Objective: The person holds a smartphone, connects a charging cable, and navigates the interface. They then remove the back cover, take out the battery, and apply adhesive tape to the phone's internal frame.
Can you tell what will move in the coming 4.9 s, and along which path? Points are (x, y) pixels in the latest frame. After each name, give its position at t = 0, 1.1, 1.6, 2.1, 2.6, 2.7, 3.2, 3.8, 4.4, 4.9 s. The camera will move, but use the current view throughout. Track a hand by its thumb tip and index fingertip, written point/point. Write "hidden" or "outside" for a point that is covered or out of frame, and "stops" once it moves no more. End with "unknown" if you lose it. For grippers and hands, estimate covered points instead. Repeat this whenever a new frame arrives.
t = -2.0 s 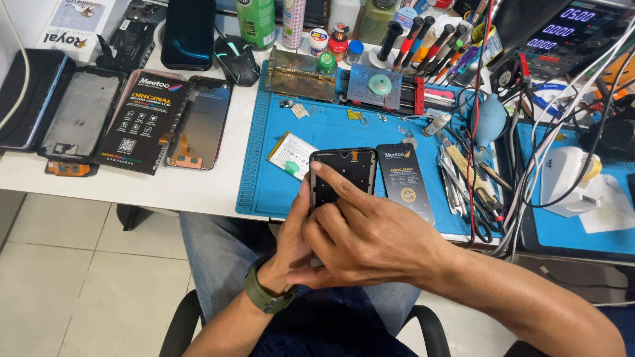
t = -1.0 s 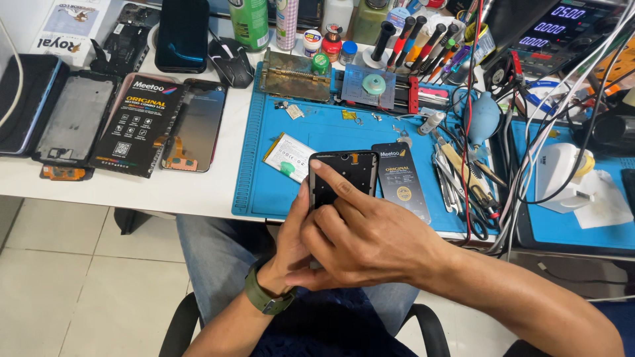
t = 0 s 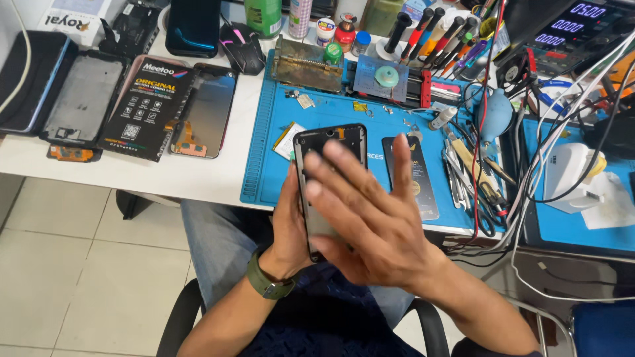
black and silver phone frame: (334, 190) (289, 163) (312, 190) (332, 204) (347, 177) (369, 166) (379, 157) (371, 150) (335, 161) (340, 167)
white phone battery: (288, 142) (288, 142) (288, 142) (288, 142) (288, 142) (288, 142) (316, 157) (283, 161) stops
black smartphone with blue edge: (193, 25) (193, 25) (193, 25) (193, 25) (193, 25) (193, 25) (193, 25) (193, 25) (195, 8) outside
left hand: (293, 181)/(338, 167) (242, 156)/(302, 128) (268, 187)/(334, 164) (290, 198)/(315, 167) (322, 184)/(320, 156) (329, 179)/(311, 141) (325, 181)/(296, 127) (274, 202)/(293, 120) (234, 47)/outside (112, 28)/outside
right hand: (316, 259)/(304, 207) (343, 262)/(352, 232) (362, 207)/(401, 160) (357, 152)/(384, 102) (347, 232)/(380, 164) (369, 222)/(401, 161) (385, 204)/(410, 148) (378, 199)/(403, 137) (350, 203)/(361, 157) (185, 55)/(188, 38)

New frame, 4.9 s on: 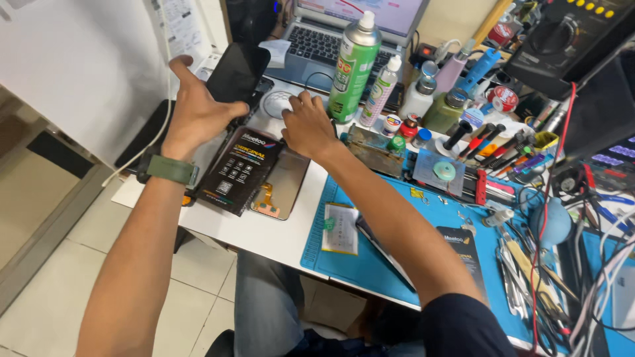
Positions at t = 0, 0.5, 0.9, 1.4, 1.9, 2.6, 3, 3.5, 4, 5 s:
black smartphone with blue edge: (238, 75) (274, 99) (297, 103) (292, 114) stops
white tape roll: (279, 104) (339, 98) (481, 241) (435, 246) (453, 264) (466, 313) (468, 294) (395, 279) (397, 279) (392, 272)
black-handled scissors: (547, 322) (547, 322) (547, 322) (547, 322) (547, 322) (547, 322) (547, 322) (551, 316) (584, 335) (453, 301)
left hand: (245, 112)/(202, 74) (282, 131)/(240, 91) (309, 129)/(278, 94) (468, 263)/(473, 253) outside (431, 329)/(504, 294) (429, 304)/(470, 259) (382, 289)/(380, 249) (403, 299)/(393, 255) (384, 253)/(388, 250)
right hand: (284, 132)/(288, 119) (351, 118)/(350, 119) (514, 263)/(482, 253) (450, 274)/(440, 250) (461, 298)/(451, 256) (456, 308)/(450, 311) (572, 313)/(559, 305) (553, 347)/(563, 339) outside/(602, 356) (478, 343)/(490, 325)

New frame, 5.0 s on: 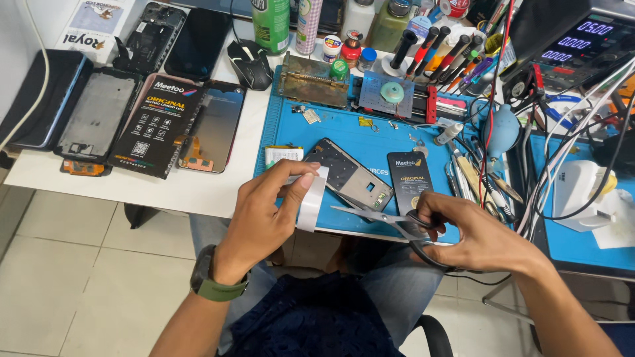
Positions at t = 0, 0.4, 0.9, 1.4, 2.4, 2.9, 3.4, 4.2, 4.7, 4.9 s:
white tape roll: (308, 202) (311, 206) (310, 206) (317, 197) (263, 70) (296, 65) stops
black-handled scissors: (397, 222) (377, 210) (369, 209) (404, 179) (437, 199) (441, 228) (384, 231) stops
small white tape piece: hidden hidden hidden (299, 168) (312, 106) (318, 75) (382, 172) (378, 173) stops
left hand: (308, 185)/(316, 181) (311, 193)/(320, 186) (312, 193)/(321, 186) (322, 221)/(299, 167) (265, 106)/(271, 55) (323, 93)/(318, 80) (376, 180)/(356, 125) (374, 181)/(348, 140) (372, 181)/(348, 142) (372, 183)/(346, 151)
right hand: (420, 257)/(431, 238) (398, 243)/(415, 224) (398, 233)/(410, 222) (427, 209)/(440, 201) (449, 234)/(461, 231) (439, 259)/(447, 257) (386, 277)/(379, 257) (372, 266)/(380, 262) (371, 263)/(383, 263) (373, 260)/(385, 263)

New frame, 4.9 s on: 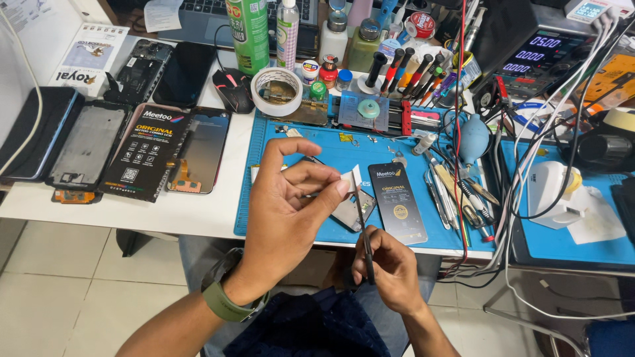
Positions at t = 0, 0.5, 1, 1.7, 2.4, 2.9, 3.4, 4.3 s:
black-handled scissors: (364, 235) (376, 240) (475, 213) (445, 214) stops
small white tape piece: (347, 180) (342, 199) (339, 197) (344, 189) (345, 188) (345, 187) (345, 187) hidden
small white tape piece: (357, 175) (322, 149) (313, 144) (315, 145) (319, 146) (306, 136) (332, 175) (334, 188)
left hand: (346, 190)/(321, 162) (336, 199)/(333, 205) (337, 199)/(333, 208) (339, 200)/(333, 203) (339, 201)/(330, 203) (340, 198)/(322, 181) (327, 196)/(310, 166) (328, 189)/(325, 189)
right hand: (358, 265)/(371, 268) (387, 268)/(405, 268) (479, 233)/(492, 239) (352, 221)/(351, 207) (343, 226)/(341, 205) (342, 224)/(343, 206) (353, 213)/(351, 194) (344, 193)/(342, 196)

